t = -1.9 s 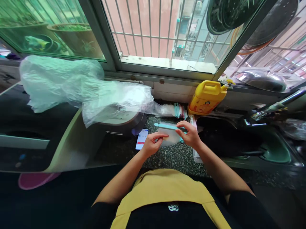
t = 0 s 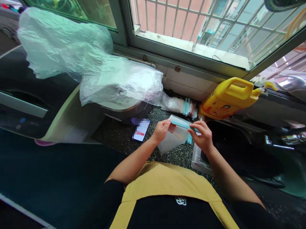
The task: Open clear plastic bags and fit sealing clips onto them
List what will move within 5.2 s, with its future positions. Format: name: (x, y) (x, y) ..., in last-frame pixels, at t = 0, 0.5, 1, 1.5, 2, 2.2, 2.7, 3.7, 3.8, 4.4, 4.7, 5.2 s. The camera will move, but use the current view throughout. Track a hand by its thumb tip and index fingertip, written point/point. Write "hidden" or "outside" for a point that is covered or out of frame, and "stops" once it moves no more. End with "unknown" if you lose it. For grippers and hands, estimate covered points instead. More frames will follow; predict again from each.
teal sealing clip: (182, 125) (182, 126) (183, 126) (181, 126) (181, 126) (181, 125) (181, 126) (180, 124) (180, 124) (182, 123) (184, 121) (185, 119)
left hand: (171, 117)/(175, 127) (171, 119)/(174, 128) (172, 119)/(175, 128) (170, 119)/(174, 127) (170, 118)/(174, 126) (169, 118)/(173, 126) (169, 118)/(173, 126) (168, 118)/(173, 126) (168, 118)/(173, 126) (167, 118)/(171, 125) (167, 118)/(171, 125) (159, 116)/(162, 123)
right hand: (188, 129)/(188, 127) (188, 129)/(188, 128) (189, 130)/(189, 130) (188, 130)/(188, 129) (188, 129)/(188, 128) (188, 129)/(188, 128) (188, 129)/(188, 128) (188, 128)/(188, 127) (188, 127)/(188, 126) (191, 125)/(190, 123) (192, 124)/(192, 122) (191, 122)/(190, 120)

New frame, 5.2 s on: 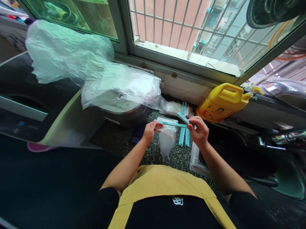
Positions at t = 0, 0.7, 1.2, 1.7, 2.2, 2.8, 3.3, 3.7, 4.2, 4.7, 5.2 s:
teal sealing clip: (182, 122) (191, 121) (192, 123) (195, 126) (197, 129) (200, 130) (201, 129) (202, 129) (203, 129) (209, 127) (207, 124)
folded clear plastic bag: (167, 137) (166, 147) (169, 143) (170, 141) (170, 142) (171, 142) (172, 142) (172, 141) (173, 136) (173, 132) (174, 132)
left hand: (157, 119)/(161, 125) (152, 129)/(154, 131) (159, 121)/(164, 127) (165, 122)/(165, 125) (164, 122)/(164, 125) (166, 122)/(166, 125) (167, 122)/(167, 125) (168, 121)/(168, 124) (168, 120)/(170, 124) (168, 126)/(172, 125) (169, 127)/(167, 112)
right hand: (187, 124)/(187, 122) (195, 123)/(194, 121) (196, 123)/(196, 121) (199, 125)/(197, 123) (205, 127)/(202, 125) (204, 127)/(207, 124) (206, 129)/(206, 127) (202, 129)/(204, 127) (203, 129)/(205, 127) (208, 127)/(211, 125) (205, 124)/(208, 123)

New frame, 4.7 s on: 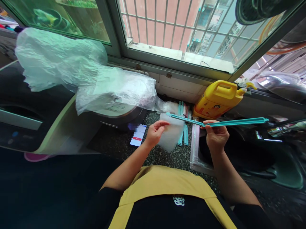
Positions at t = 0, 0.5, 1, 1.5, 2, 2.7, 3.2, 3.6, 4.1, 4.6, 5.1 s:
teal sealing clip: (206, 125) (203, 121) (194, 125) (191, 126) (190, 127) (191, 128) (191, 129) (186, 130) (176, 128) stops
left hand: (165, 126)/(169, 125) (165, 127)/(163, 113) (165, 123)/(155, 110) (167, 122)/(164, 116) (166, 122)/(164, 122) (167, 123)/(163, 124) (165, 124)/(162, 125) (165, 124)/(162, 125) (166, 125)/(164, 125) (168, 127)/(164, 124) (170, 128)/(166, 127)
right hand: (205, 125)/(207, 123) (201, 122)/(204, 120) (192, 126)/(195, 123) (190, 128)/(193, 125) (188, 129)/(190, 126) (191, 131)/(192, 124) (190, 132)/(194, 130) (190, 131)/(191, 128) (189, 131)/(189, 127) (188, 130)/(190, 123) (187, 130)/(187, 123)

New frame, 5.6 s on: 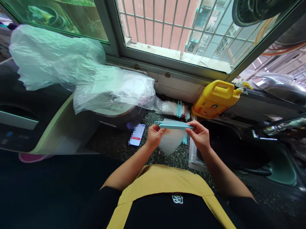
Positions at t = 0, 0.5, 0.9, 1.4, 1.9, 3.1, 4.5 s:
folded clear plastic bag: (171, 137) (171, 136) (171, 137) (170, 138) (166, 140) (164, 144) (163, 137)
left hand: (168, 126)/(165, 126) (170, 128)/(166, 126) (170, 128)/(167, 127) (169, 127)/(167, 127) (169, 124)/(166, 125) (174, 126)/(169, 131) (151, 126)/(153, 125)
right hand: (186, 129)/(186, 125) (186, 128)/(187, 127) (187, 127)/(188, 128) (185, 128)/(187, 128) (182, 134)/(184, 133) (174, 139)/(175, 142) (178, 136)/(179, 140)

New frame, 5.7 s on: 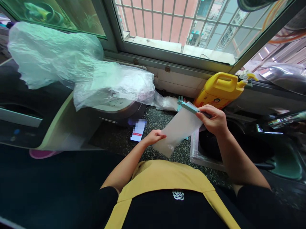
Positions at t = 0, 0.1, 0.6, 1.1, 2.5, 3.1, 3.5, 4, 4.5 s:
teal sealing clip: (189, 107) (191, 107) (181, 112) (184, 109) (175, 92) (187, 97) (207, 82) (205, 89) (191, 99)
folded clear plastic bag: (177, 130) (179, 128) (177, 128) (172, 120) (169, 114) (177, 111) (185, 104) (184, 93) (176, 100)
left hand: (168, 137)/(164, 140) (166, 139)/(162, 142) (168, 128)/(168, 119) (178, 107)/(173, 108) (164, 88)/(161, 92) (183, 97)/(178, 98) (174, 108)/(171, 107) (166, 90)/(167, 91) (161, 93)/(161, 94)
right hand: (196, 113)/(194, 113) (197, 112)/(196, 112) (187, 115)/(185, 116) (186, 119)/(181, 104) (171, 137)/(171, 136) (185, 105)/(185, 101) (206, 92)/(204, 92) (200, 97)/(202, 95) (188, 104)/(189, 102)

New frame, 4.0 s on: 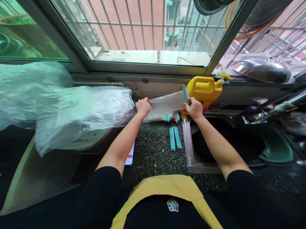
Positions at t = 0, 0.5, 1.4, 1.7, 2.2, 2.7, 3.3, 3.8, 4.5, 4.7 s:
teal sealing clip: (185, 96) (176, 106) (175, 111) (175, 113) (174, 113) (174, 113) hidden hidden hidden hidden
folded clear plastic bag: (166, 104) (161, 110) (161, 113) (163, 112) (154, 118) stops
loose clear plastic bag: (87, 113) (87, 113) (87, 113) (87, 113) (87, 113) (99, 110) (108, 108) (109, 100) (155, 101) (162, 103)
left hand: (148, 102)/(149, 103) (145, 105)/(146, 105) (148, 110)/(149, 109) (156, 106)/(155, 101) (103, 99)/(105, 99) (98, 109)/(98, 107) (90, 101)/(94, 101) (67, 79)/(73, 76) (127, 85)/(129, 89) (135, 88)/(136, 92)
right hand: (184, 103)/(186, 101) (175, 110)/(176, 108) (173, 115)/(174, 114) (176, 114)/(177, 112) (142, 107)/(140, 106) (129, 101)/(127, 102) (135, 94)/(133, 96) (143, 84)/(143, 87) (186, 98)/(185, 88) (170, 113)/(171, 105)

